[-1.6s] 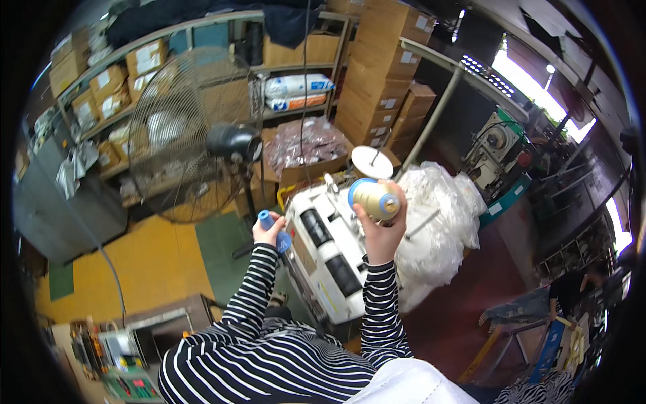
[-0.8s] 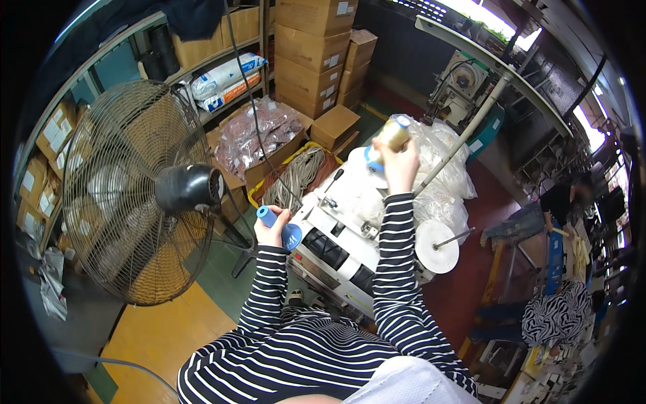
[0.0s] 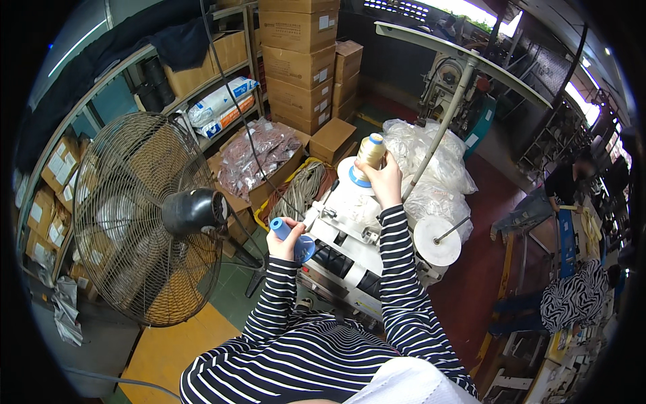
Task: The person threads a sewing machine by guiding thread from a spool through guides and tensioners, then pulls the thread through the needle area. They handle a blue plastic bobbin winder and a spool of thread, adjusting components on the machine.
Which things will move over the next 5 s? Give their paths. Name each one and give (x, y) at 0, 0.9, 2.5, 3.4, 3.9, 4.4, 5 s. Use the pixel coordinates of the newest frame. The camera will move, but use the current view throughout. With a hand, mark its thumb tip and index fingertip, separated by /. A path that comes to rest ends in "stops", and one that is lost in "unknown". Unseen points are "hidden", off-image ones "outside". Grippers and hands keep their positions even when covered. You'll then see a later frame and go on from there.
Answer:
empty blue plastic cone: (291, 238) (489, 233) (446, 228) stops
purple-handled thread snips: hidden hidden (417, 260) (400, 194) (373, 230) (391, 237) (394, 242)
left hand: (301, 225)/(294, 224) (236, 163)/(258, 177) (412, 137)/(416, 141) (367, 169)/(371, 172) (345, 172)/(362, 168) (360, 225)/(381, 223) (363, 228)/(385, 228)
right hand: (358, 162)/(374, 149) (477, 234)/(491, 223) (403, 240)/(410, 225) (375, 178)/(381, 169) (346, 212)/(357, 191) (356, 237)/(353, 218) (357, 240)/(356, 224)

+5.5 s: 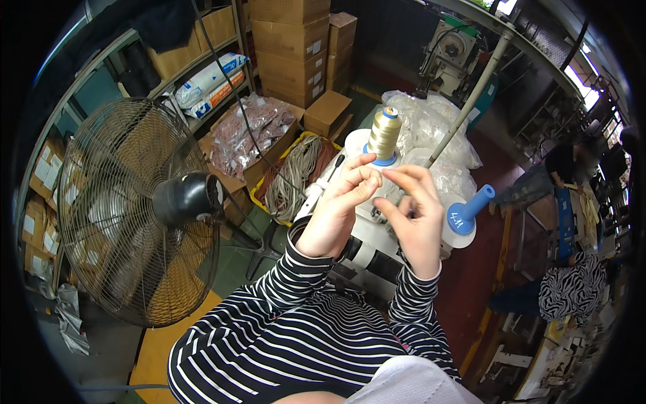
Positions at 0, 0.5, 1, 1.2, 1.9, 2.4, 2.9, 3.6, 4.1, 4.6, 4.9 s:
purple-handled thread snips: (412, 212) (407, 201) (413, 202) (412, 201) (449, 252) (434, 262) (426, 264) (467, 219) (456, 114) (424, 23) (411, 132)
left hand: (369, 177)/(377, 184) (361, 171)/(374, 170) (378, 183)/(382, 176) (386, 171)/(386, 170) (407, 3)/(407, 0) outside outside (409, 2)/outside (410, 6)/outside (410, 11)/outside (389, 107)/(397, 90)
right hand: (379, 201)/(387, 177) (381, 188)/(378, 187) (388, 187)/(384, 185) (386, 186)/(383, 184) (424, 232)/(422, 230) (422, 244)/(417, 244) (414, 249)/(410, 249) (442, 187)/(445, 177) (412, 6)/(427, 5) (413, 8)/(421, 9) (381, 132)/(390, 131)

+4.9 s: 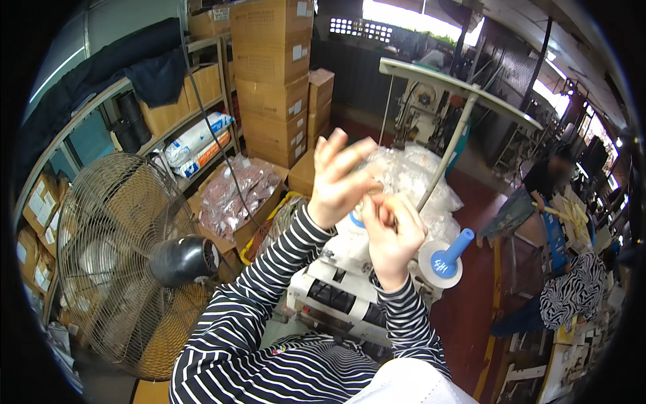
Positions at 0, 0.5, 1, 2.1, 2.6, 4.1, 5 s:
purple-handled thread snips: (393, 196) (374, 302) (384, 311) (373, 317) (369, 317) hidden (357, 318)
left hand: (372, 176)/(378, 162) (352, 305)/(360, 305) (291, 279)/(290, 284) (290, 325)/(288, 325) (270, 289)/(276, 293) (276, 304)/(279, 305) (259, 262)/(262, 258)
right hand: (367, 200)/(374, 199) (361, 290)/(355, 282) (372, 297)/(364, 298) (358, 307)/(350, 307) (353, 308)/(346, 308) (343, 322)/(333, 317) (340, 317)/(331, 314)

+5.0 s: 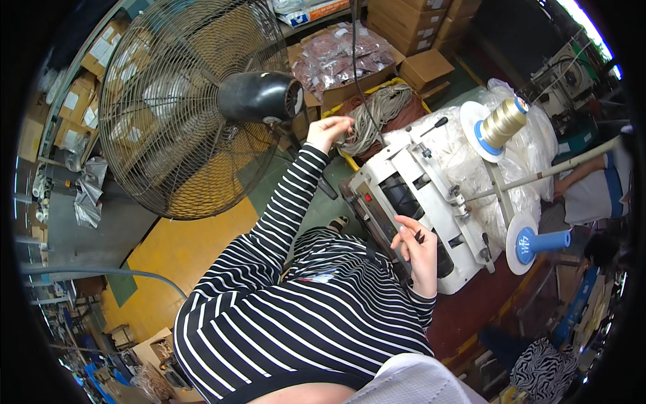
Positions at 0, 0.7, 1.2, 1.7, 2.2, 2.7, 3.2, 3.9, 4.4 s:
purple-handled thread snips: (417, 239) (419, 240) (416, 237) hidden hidden hidden (406, 180) (402, 223) hidden
left hand: (346, 126)/(351, 124) (362, 185)/(364, 182) (364, 185)/(365, 181) (364, 185)/(365, 181) (364, 186)/(367, 182) (364, 185)/(363, 166) (371, 180)/(378, 182) (382, 173)/(390, 176) (377, 183)/(386, 163)
right hand: (402, 227)/(395, 219) (404, 227)/(397, 220) (401, 224)/(394, 218) (368, 183)/(372, 180) (368, 181)/(371, 183) (379, 175)/(380, 176) (395, 167)/(390, 170) (406, 202)/(406, 193) (390, 213)/(399, 177)

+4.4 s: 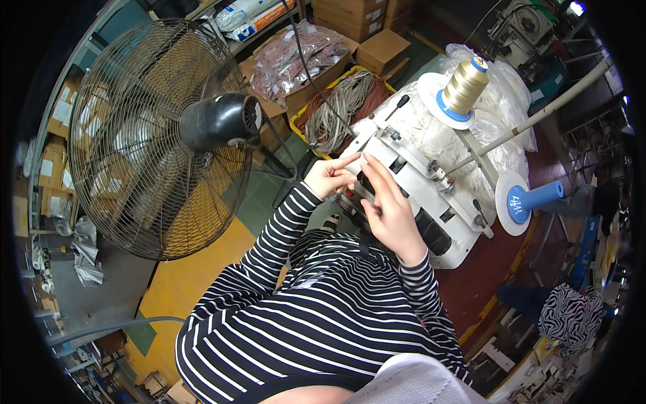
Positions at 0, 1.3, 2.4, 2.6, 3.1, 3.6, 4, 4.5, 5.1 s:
purple-handled thread snips: hidden hidden hidden hidden (391, 230) (410, 220) (422, 231) (407, 241) (388, 224)
left hand: (353, 178)/(357, 155) (358, 190)/(359, 193) (346, 187)/(345, 196) (349, 193)/(348, 199) (358, 196)/(359, 197) (344, 181)/(342, 167) (354, 225)/(349, 210) (356, 220)/(354, 224) (417, 285)/(403, 301)
right hand: (371, 206)/(369, 168) (368, 188)/(367, 188) (355, 200)/(355, 184) (356, 198)/(357, 195) (395, 208)/(393, 211) (398, 211)/(402, 193) (411, 216)/(410, 209) (394, 233)/(391, 227) (377, 222)/(369, 224)

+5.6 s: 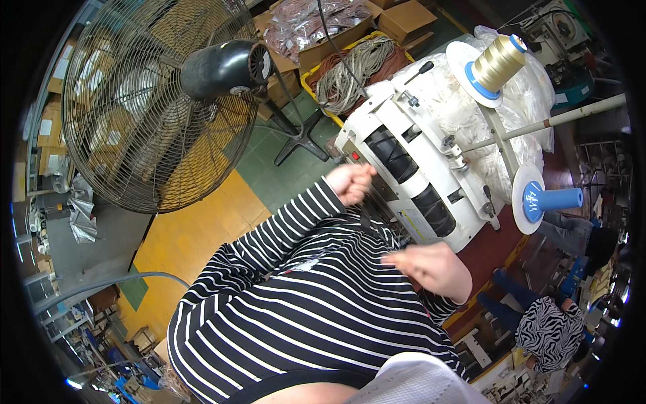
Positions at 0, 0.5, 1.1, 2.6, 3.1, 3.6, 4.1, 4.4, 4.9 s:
empty blue plastic cone: (549, 200) (549, 200) (549, 200) (549, 200) (549, 200) (549, 200) (549, 200) (565, 201) (368, 207)
purple-handled thread snips: hidden hidden (336, 162) (494, 259) (492, 247) (499, 240) (553, 247) hidden hidden
left hand: (368, 160)/(380, 172) (313, 139)/(322, 156) (321, 167)/(323, 187) (350, 187)/(347, 176) (346, 187)/(345, 187) (359, 188)/(360, 189) (375, 178)/(372, 188) (383, 173)/(378, 183) (370, 141)/(373, 154)
right hand: (403, 268)/(388, 260) (383, 181)/(382, 164) (329, 165)/(331, 151) (498, 237)/(495, 231) (491, 224)/(487, 219) (497, 221)/(505, 211) (556, 212)/(568, 213) (567, 193)/(578, 195) (359, 211)/(383, 145)

